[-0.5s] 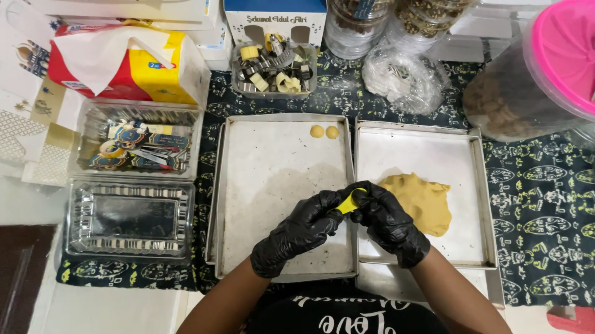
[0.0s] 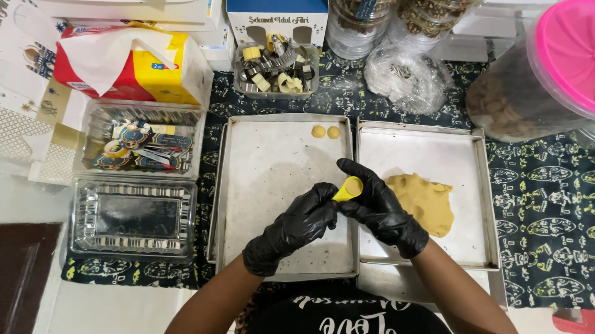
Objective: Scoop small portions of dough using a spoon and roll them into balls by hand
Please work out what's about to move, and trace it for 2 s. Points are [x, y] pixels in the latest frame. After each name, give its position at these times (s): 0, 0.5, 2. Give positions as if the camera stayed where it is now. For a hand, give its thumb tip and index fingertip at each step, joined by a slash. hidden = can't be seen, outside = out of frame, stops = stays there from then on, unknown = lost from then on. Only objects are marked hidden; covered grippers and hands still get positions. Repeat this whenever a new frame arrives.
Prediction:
yellow measuring spoon: [349, 190] [342, 175] [346, 194]
left hand: [329, 209]/[336, 193] [326, 186]/[334, 175] [329, 205]/[341, 190]
right hand: [331, 209]/[343, 162] [373, 190]/[370, 158] [354, 187]/[353, 173]

